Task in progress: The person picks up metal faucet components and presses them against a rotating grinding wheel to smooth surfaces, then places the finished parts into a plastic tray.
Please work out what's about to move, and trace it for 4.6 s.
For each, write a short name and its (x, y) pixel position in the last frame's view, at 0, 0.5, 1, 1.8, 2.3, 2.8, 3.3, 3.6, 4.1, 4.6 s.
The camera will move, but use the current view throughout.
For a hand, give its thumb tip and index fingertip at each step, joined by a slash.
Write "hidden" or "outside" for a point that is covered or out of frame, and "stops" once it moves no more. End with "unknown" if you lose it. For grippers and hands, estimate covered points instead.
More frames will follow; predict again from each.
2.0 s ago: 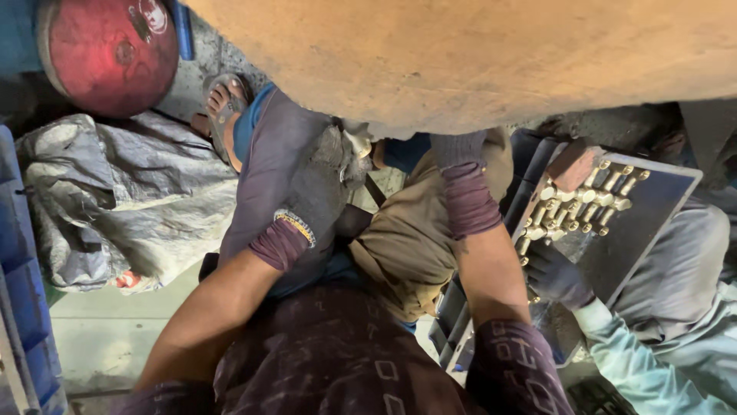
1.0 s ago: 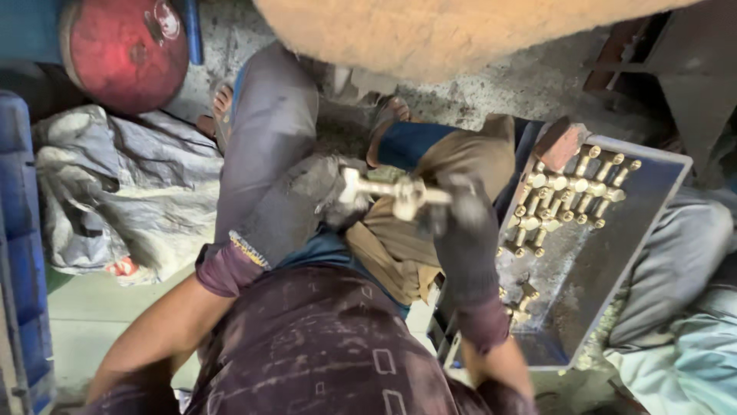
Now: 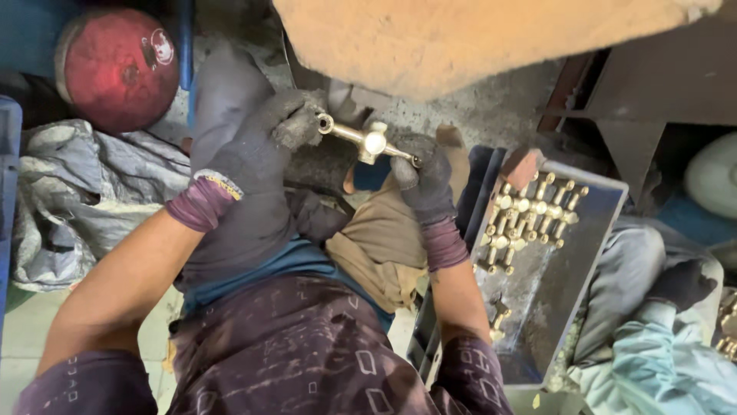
brass faucet body: (372, 142) (358, 129) (351, 129) (362, 137) (363, 136) (360, 134) (390, 261) (389, 283) (415, 248) (378, 124)
left hand: (318, 112)/(326, 113) (290, 120)/(303, 92) (300, 105)/(311, 118) (309, 132)/(306, 128) (314, 113)/(321, 131) (314, 98)/(325, 122) (338, 208)/(337, 191) (341, 253)/(344, 219) (353, 253)/(365, 230) (326, 157)/(333, 131)
right hand: (398, 155)/(402, 143) (387, 138)/(392, 128) (396, 113)/(382, 127) (397, 144)/(397, 137) (401, 135)/(392, 142) (390, 143)/(391, 152) (411, 279)/(420, 271) (412, 301)/(416, 294) (464, 234)/(453, 230) (424, 105)/(428, 79)

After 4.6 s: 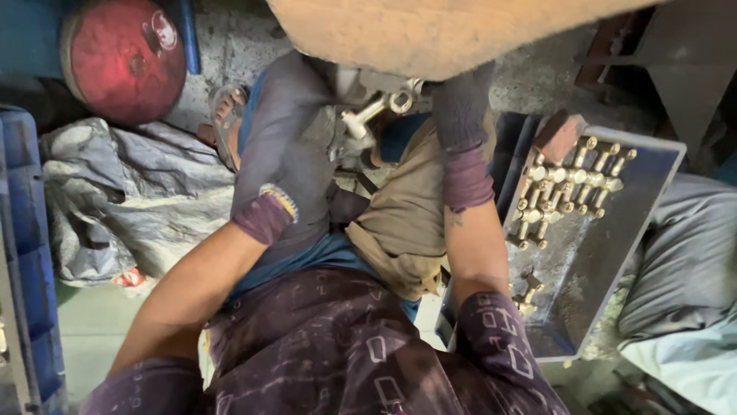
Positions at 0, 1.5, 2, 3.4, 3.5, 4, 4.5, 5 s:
brass faucet body: (391, 101) (407, 139) (433, 258) (367, 118) (363, 116) (383, 119) stops
left hand: (338, 142)/(342, 113) (341, 123)/(358, 137) (365, 236)/(365, 216) (306, 134)/(305, 124) (311, 120)/(312, 126) (318, 98)/(316, 88) (318, 111)/(324, 102) (319, 121)/(326, 128)
right hand: (442, 76)/(445, 45) (433, 137)/(432, 113) (463, 276)/(466, 263) (423, 103)/(407, 119) (413, 96)/(407, 113) (412, 124)/(417, 114) (411, 129)/(413, 122) (423, 116)/(409, 129)

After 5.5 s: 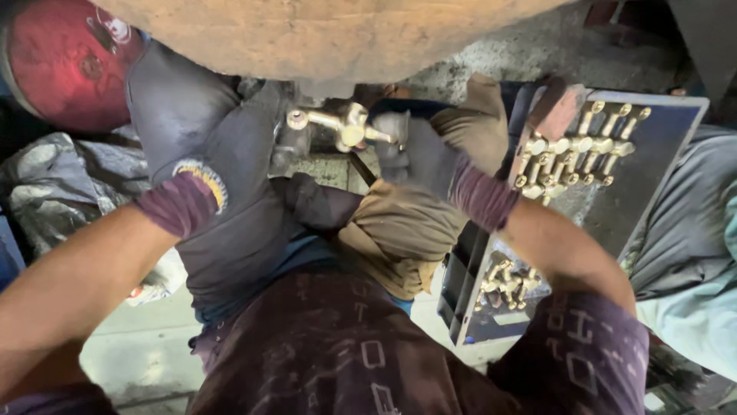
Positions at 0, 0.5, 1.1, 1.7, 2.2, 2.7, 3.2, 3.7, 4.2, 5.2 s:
brass faucet body: (351, 127) (407, 261) (466, 344) (472, 339) (419, 267) (353, 130) (342, 123) (348, 118) (382, 232) (366, 141)
left hand: (278, 123)/(281, 135) (354, 215)/(362, 167) (485, 287)/(514, 255) (508, 287)/(547, 290) (375, 268)/(406, 231) (281, 135)/(288, 111) (284, 124)/(284, 109) (292, 127)/(287, 119) (327, 184)/(339, 179) (300, 129)/(296, 110)
right hand: (388, 127)/(385, 138) (416, 300)/(431, 280) (426, 359)/(444, 336) (435, 341)/(447, 325) (430, 268)/(444, 260) (382, 139)/(387, 128) (369, 120)/(368, 113) (383, 115)/(386, 113) (398, 270)/(404, 252) (403, 149)/(401, 136)

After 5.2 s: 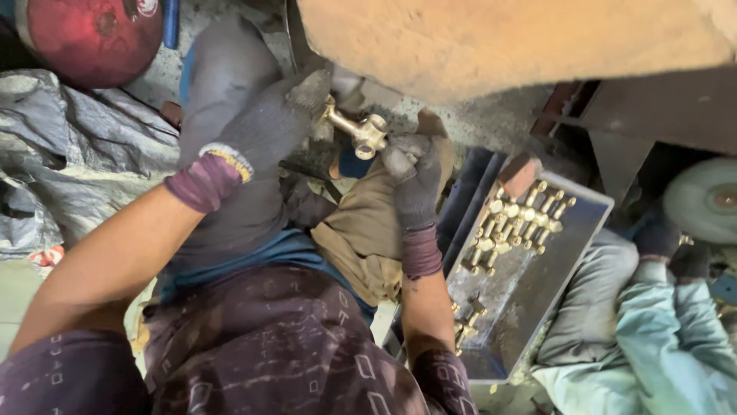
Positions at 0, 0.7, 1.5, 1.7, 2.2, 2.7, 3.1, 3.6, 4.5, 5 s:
brass faucet body: (367, 135) (353, 121) (362, 194) (381, 262) (392, 230) (365, 134) (352, 130) (355, 126) (358, 124) (406, 288)
left hand: (316, 102)/(315, 88) (305, 95)/(306, 82) (310, 113)/(324, 139) (359, 192)/(380, 157) (362, 177)/(372, 150) (319, 84)/(319, 91) (312, 104)/(314, 74) (315, 76)/(319, 97) (317, 88)/(319, 100) (388, 231)/(416, 201)
right hand: (395, 154)/(396, 142) (366, 140)/(381, 120) (373, 237)/(382, 218) (365, 294)/(374, 283) (397, 252)/(409, 247) (385, 144)/(393, 134) (390, 121)/(374, 129) (387, 122)/(375, 123) (389, 125)/(378, 133) (383, 311)/(403, 305)

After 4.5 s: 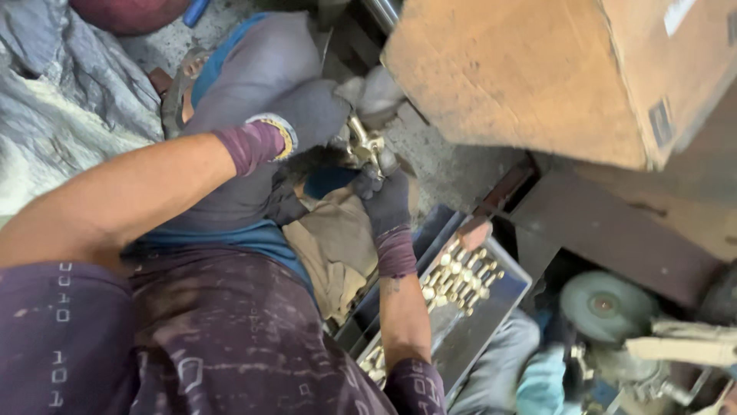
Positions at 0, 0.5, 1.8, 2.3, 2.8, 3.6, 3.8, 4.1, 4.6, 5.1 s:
brass faucet body: (366, 146) (376, 302) (375, 164) (366, 134) (381, 131) (361, 145) (349, 160) (346, 199) (390, 282) (393, 282)
reddish-brown polishing compound block: (473, 233) (473, 233) (460, 243) (364, 162) (364, 141) (496, 236) (497, 239) (490, 258) stops
left hand: (349, 103)/(342, 114) (375, 245)/(407, 225) (358, 127)/(356, 117) (345, 97)/(343, 90) (344, 97)/(350, 86) (339, 121)/(337, 97) (324, 147)/(341, 121) (351, 153)/(357, 146) (421, 236)/(418, 235) (407, 244)/(413, 236)
right hand: (389, 157)/(377, 160) (350, 320)/(369, 319) (439, 242)/(458, 227) (341, 166)/(365, 152) (347, 133)/(366, 133) (497, 226)/(491, 240) (500, 235)/(492, 236) (511, 320)/(516, 295) (478, 339)/(473, 338) (478, 314)/(484, 305)

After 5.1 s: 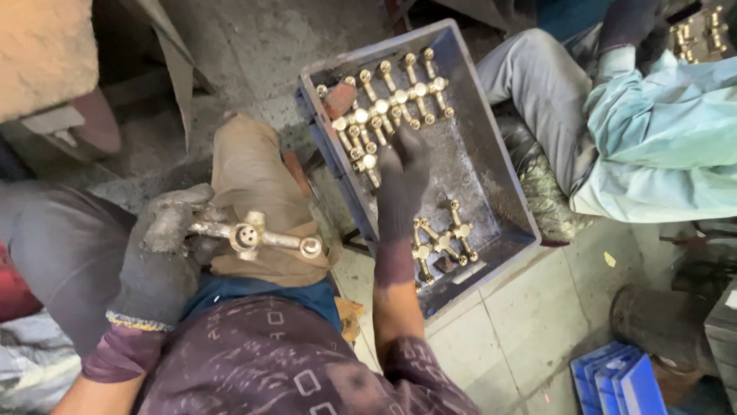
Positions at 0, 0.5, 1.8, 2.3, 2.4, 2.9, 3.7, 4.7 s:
brass faucet body: (248, 236) (165, 256) (315, 251) (340, 244) (338, 227) (276, 232) (175, 156) (192, 154)
reddish-brown polishing compound block: (339, 99) (348, 88) (328, 76) stops
left hand: (188, 213)/(203, 197) (86, 260)/(106, 243) (267, 185)/(287, 162) (312, 196)/(323, 169) (298, 189)/(304, 164) (177, 218)/(205, 199) (127, 182)/(129, 175) (150, 186)/(146, 174)
right hand: (389, 144)/(392, 129) (337, 93)/(369, 76) (320, 151)/(322, 125) (348, 140)/(350, 136) (381, 148)/(384, 155) (311, 243)/(313, 221) (200, 152)/(189, 139) (230, 118)/(220, 133)

